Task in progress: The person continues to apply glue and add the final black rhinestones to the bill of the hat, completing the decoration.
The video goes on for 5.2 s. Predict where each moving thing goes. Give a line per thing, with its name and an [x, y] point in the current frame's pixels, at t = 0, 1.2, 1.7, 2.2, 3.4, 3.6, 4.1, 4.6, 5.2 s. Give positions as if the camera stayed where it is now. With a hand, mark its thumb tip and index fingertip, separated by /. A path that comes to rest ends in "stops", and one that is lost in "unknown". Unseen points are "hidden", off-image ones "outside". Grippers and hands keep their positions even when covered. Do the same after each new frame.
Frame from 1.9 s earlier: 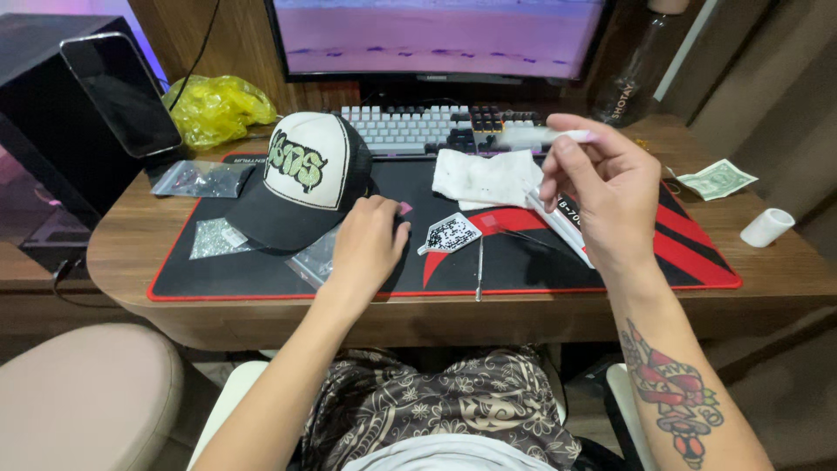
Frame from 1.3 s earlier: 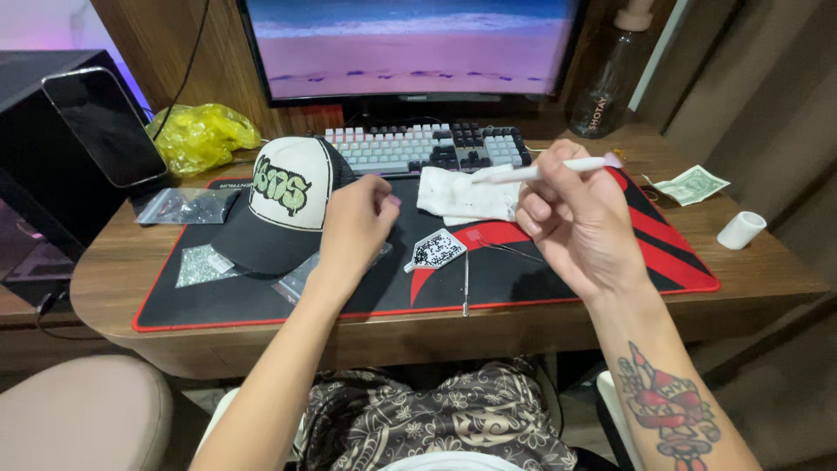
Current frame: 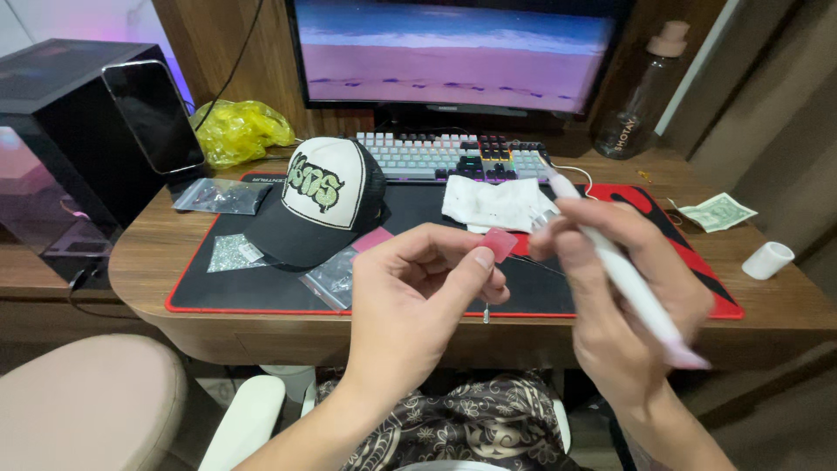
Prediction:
white rhinestone picker pen: [617, 266] [591, 363] [587, 362] [586, 361] [590, 362] [591, 361] [604, 350] [605, 327] [592, 256]
left hand: [489, 252]/[493, 254] [493, 273]/[503, 264] [492, 274]/[502, 269] [492, 275]/[501, 269] [481, 273]/[488, 262] [480, 273]/[489, 263] [476, 273]/[484, 261] [477, 271]/[484, 256] [475, 266]/[487, 256]
right hand: [569, 234]/[570, 206] [512, 292]/[522, 284] [511, 291]/[523, 285] [511, 289]/[521, 284] [501, 290]/[509, 281] [500, 288]/[508, 280] [502, 291]/[512, 279] [511, 284]/[517, 269] [515, 258]/[509, 253]

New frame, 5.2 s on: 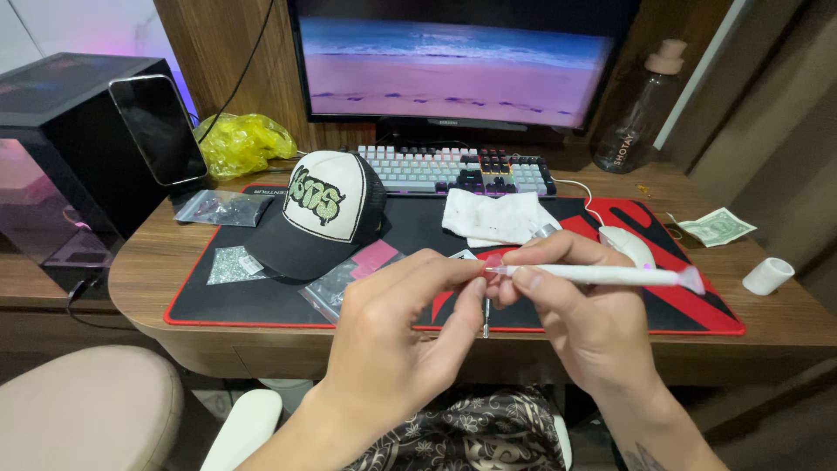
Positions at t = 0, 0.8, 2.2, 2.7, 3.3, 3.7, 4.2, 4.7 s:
black and white rhinestone cap: [322, 212] [322, 212] [322, 212] [322, 212] [322, 212] [322, 212] [339, 199] [337, 161]
white rhinestone picker pen: [595, 275] [577, 258] [577, 270] [675, 217] [669, 216] [657, 216] [612, 216] [592, 220]
small pink wax square: [493, 268] [495, 286] [488, 290] [435, 230] [425, 236] stops
left hand: [477, 285]/[489, 275] [488, 289]/[497, 307] [495, 299]/[512, 295] [437, 228]/[438, 232] [411, 224]/[419, 215] [218, 268]/[220, 260] [278, 202]/[292, 198] [316, 158]/[328, 146]
right hand: [517, 275]/[511, 270] [537, 269]/[525, 277] [555, 283]/[535, 278] [650, 208]/[637, 201] [630, 207]/[619, 200] [606, 206]/[594, 206] [557, 208]/[547, 196] [537, 210]/[533, 201]

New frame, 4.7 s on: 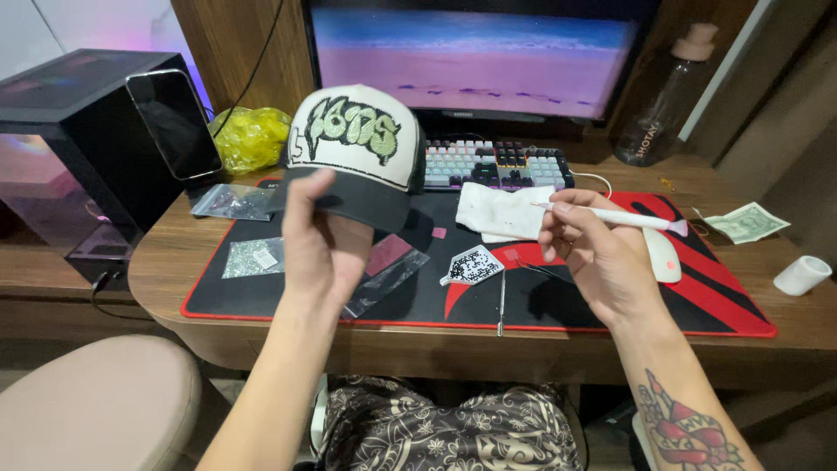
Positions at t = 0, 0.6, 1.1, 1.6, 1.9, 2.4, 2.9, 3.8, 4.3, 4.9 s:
black and white rhinestone cap: [351, 157] [433, 227] [462, 267] [459, 296] [459, 297] [437, 273] [438, 280] [365, 226] [365, 185] [385, 183]
white rhinestone picker pen: [615, 216] [747, 303] [748, 355] [704, 367] [683, 344] [591, 363] [577, 388] [547, 258] [554, 253] [537, 277]
left hand: [330, 153]/[342, 140] [432, 359]/[444, 272] [308, 311]/[364, 235] [267, 252]/[399, 212] [270, 234]/[427, 214] [381, 359]/[435, 274] [391, 359]/[478, 276] [278, 186]/[335, 167] [411, 247]/[401, 199] [456, 253]/[428, 188]
right hand: [556, 206]/[552, 196] [663, 223]/[643, 177] [641, 273]/[658, 229] [633, 273]/[639, 240] [622, 262]/[634, 230] [601, 251]/[610, 220] [604, 253]/[615, 224] [574, 250]/[540, 211] [585, 248]/[547, 206] [571, 290]/[544, 243]

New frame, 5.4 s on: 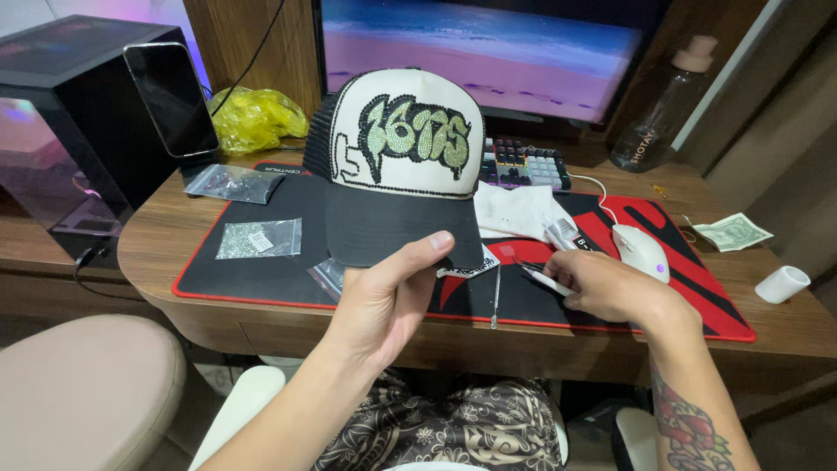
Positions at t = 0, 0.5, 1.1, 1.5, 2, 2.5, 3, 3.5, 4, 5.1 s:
black and white rhinestone cap: [398, 167] [393, 168] [399, 170] [405, 177] [409, 179] [440, 203] [495, 237] [499, 241] [501, 242] [525, 252]
white rhinestone picker pen: [560, 288] [563, 291] [584, 301] [584, 301] [584, 301] [584, 301] [584, 301] [584, 301] [584, 301] hidden
B-7000 glue tube: [570, 238] [570, 238] [576, 252] [573, 242] [696, 157] [762, 214] [755, 296] [764, 306] [756, 348] [742, 399]
left hand: [438, 252]/[423, 209] [432, 245]/[419, 213] [441, 241]/[425, 206] [451, 254]/[433, 214] [457, 255]/[431, 216] [512, 299]/[475, 222] [542, 347]/[526, 251] [554, 370]/[540, 254] [569, 388]/[565, 273] [598, 436]/[602, 265]
right hand: [568, 300]/[557, 287] [564, 297]/[553, 281] [567, 250]/[568, 234] [568, 257]/[575, 216] [684, 202]/[693, 127] [809, 244]/[734, 169] [811, 327]/[699, 261] [693, 284]/[704, 194] [633, 296]/[649, 264] [620, 342]/[669, 300]

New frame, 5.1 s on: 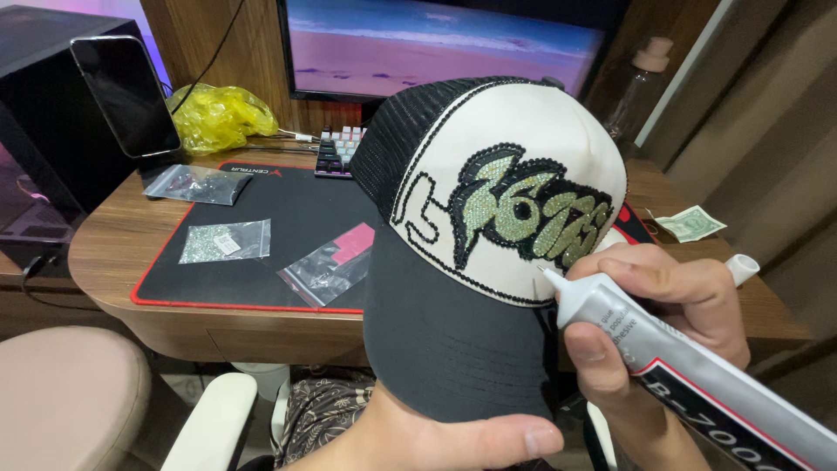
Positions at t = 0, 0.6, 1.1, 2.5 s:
left hand: [549, 423]/[557, 255] [549, 432]/[566, 270] stops

